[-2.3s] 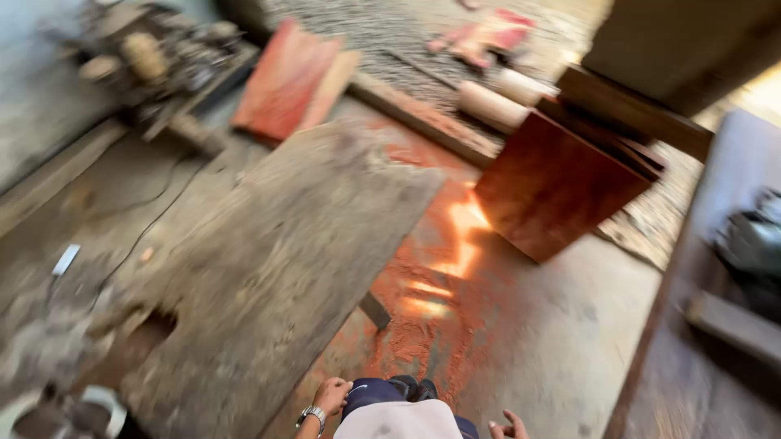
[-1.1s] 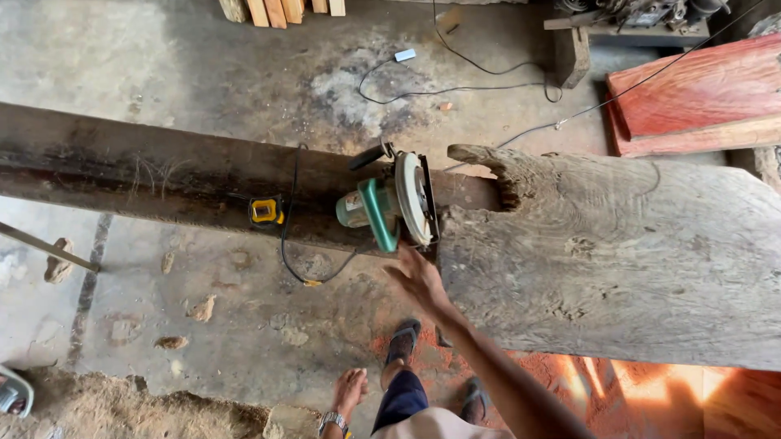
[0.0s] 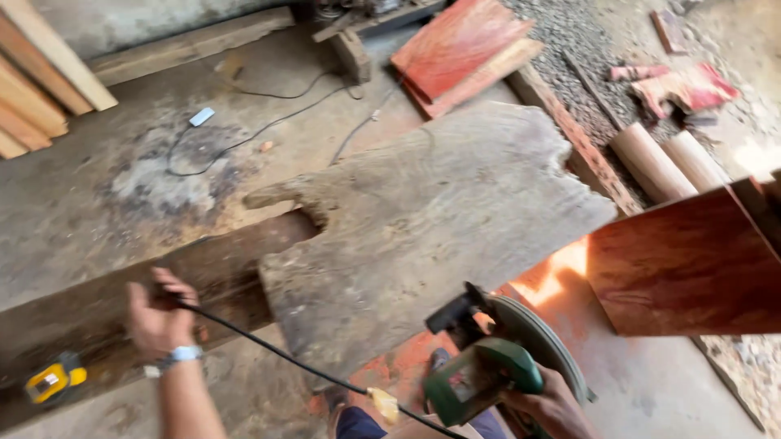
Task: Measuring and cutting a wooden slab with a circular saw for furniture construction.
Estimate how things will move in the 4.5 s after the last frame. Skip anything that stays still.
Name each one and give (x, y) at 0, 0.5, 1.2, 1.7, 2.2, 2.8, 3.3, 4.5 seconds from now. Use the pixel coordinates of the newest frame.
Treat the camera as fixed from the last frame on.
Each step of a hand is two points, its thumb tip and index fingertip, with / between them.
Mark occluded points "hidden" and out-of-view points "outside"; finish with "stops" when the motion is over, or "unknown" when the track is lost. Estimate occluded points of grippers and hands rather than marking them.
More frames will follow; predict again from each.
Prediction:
green circular saw: (503, 366) (593, 414) (574, 320) (550, 290) (553, 273) (561, 268) stops
black saw power cord: (281, 351) (281, 302) (398, 238) stops
left hand: (133, 278)/(156, 266) (164, 173)/(161, 184) (613, 313)/(615, 306) (632, 353)/(625, 351) (607, 289)/(597, 273) (590, 273)/(587, 246) (589, 274)/(585, 245) (582, 271)/(581, 245)
right hand: (499, 393)/(494, 371) outside/(604, 438) (585, 354)/(587, 346) (583, 313)/(580, 298) (573, 318)/(577, 313) (574, 309)/(576, 300) (571, 308)/(574, 299) (572, 301)/(573, 290)

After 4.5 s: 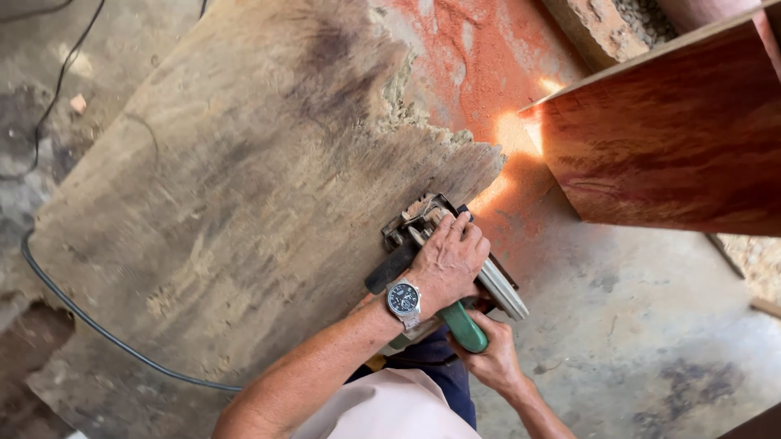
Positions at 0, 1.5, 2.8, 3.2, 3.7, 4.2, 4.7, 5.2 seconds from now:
green circular saw: (449, 271) (445, 264) (429, 249) (423, 242) (415, 235) (409, 231) (395, 220) (379, 208)
left hand: (475, 283)/(476, 244) (476, 277)/(472, 233) (456, 257)/(457, 214) (451, 248)/(453, 208) (441, 242)/(443, 198) (317, 232)/(294, 211) (260, 256)/(223, 243) (261, 255)/(222, 242)
right hand: (449, 336)/(455, 316) (445, 339)/(451, 320) (427, 323)/(434, 302) (424, 318)/(432, 297) (416, 309)/(422, 288) (414, 302)/(417, 276) (398, 283)/(404, 265) (389, 269)/(390, 249)

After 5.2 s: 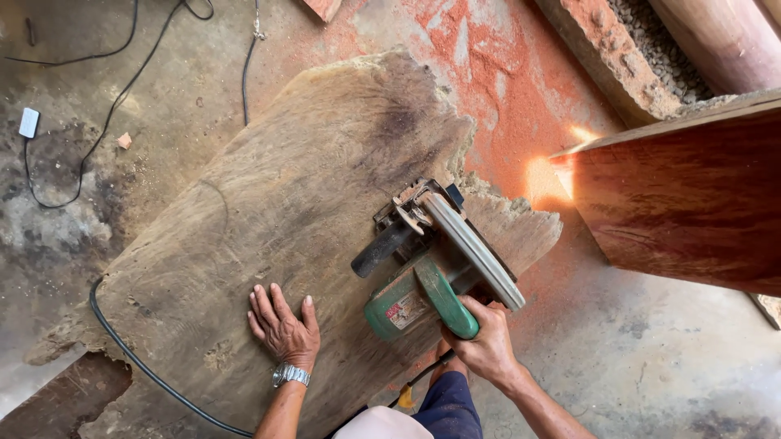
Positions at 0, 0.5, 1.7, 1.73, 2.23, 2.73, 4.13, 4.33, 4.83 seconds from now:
green circular saw: (436, 263) (427, 254) (406, 230) (406, 229) (399, 222) (397, 220) (382, 199) (378, 195) (373, 187)
right hand: (445, 327)/(446, 307) (436, 318)/(439, 298) (413, 286)/(417, 272) (412, 285)/(416, 271) (407, 278)/(411, 264) (402, 273)/(407, 257) (386, 249)/(393, 237) (384, 246)/(390, 234) (378, 237)/(384, 224)

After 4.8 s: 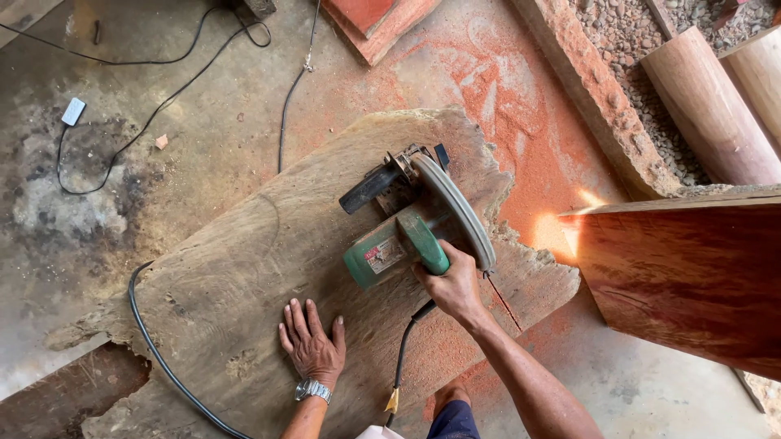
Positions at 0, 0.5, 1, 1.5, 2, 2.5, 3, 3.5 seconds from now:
green circular saw: (415, 217) (407, 207) (403, 200) (399, 191) (393, 185) (384, 173) (375, 161) (369, 148)
right hand: (415, 266)/(421, 254) (408, 254)/(413, 242) (405, 246)/(411, 233) (400, 240)/(405, 225) (396, 230)/(398, 204) (388, 218)/(391, 196) (379, 205)/(381, 187) (371, 192)/(373, 170)

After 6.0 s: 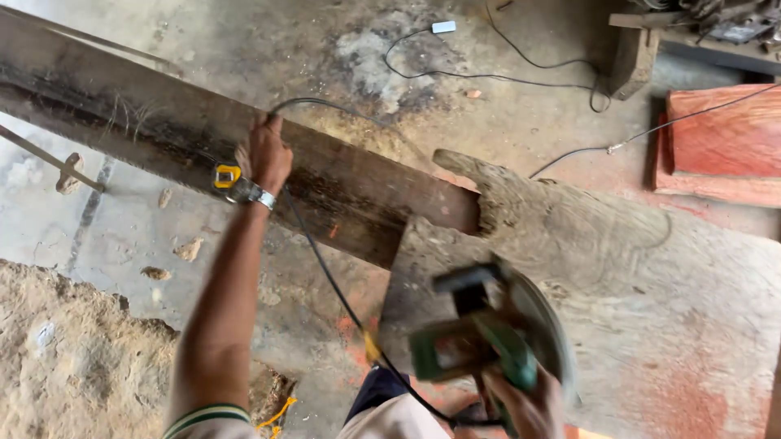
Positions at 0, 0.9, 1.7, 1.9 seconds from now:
green circular saw: (494, 341) (363, 182) hidden hidden
black saw power cord: (315, 250) (278, 134) hidden hidden
left hand: (279, 134)/(280, 118) (276, 181)/(276, 166) unknown
right hand: (484, 414)/(488, 387) (317, 212)/(340, 193) (479, 407)/(493, 398) outside

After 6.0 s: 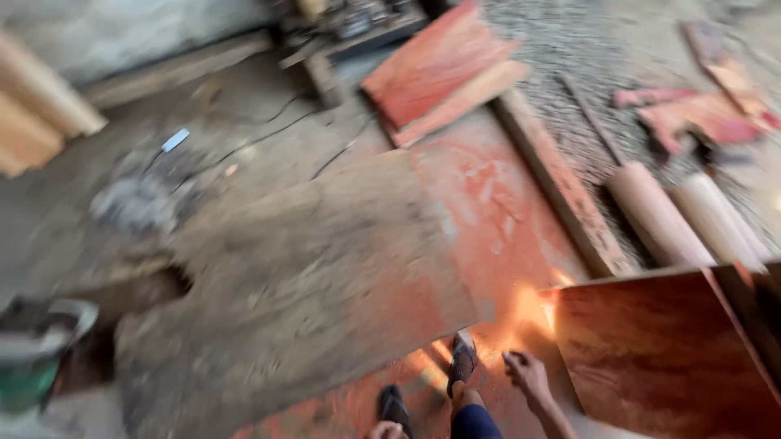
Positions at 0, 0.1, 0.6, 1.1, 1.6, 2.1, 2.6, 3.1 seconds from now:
weathered grey wooden slab: (293, 299) (293, 299) (290, 345) (288, 357) (279, 395) (274, 321) (300, 337) (266, 306)
left hand: (406, 423)/(406, 425) (385, 431)/(387, 438) (319, 420)/(337, 408) (305, 437)/(328, 422) outside/(317, 436) outside outside outside
right hand: (504, 355)/(505, 355) (502, 332)/(503, 332) (458, 287)/(468, 304) (482, 318)/(490, 329) outside outside (463, 332)/(482, 336) (376, 404)/(383, 408)

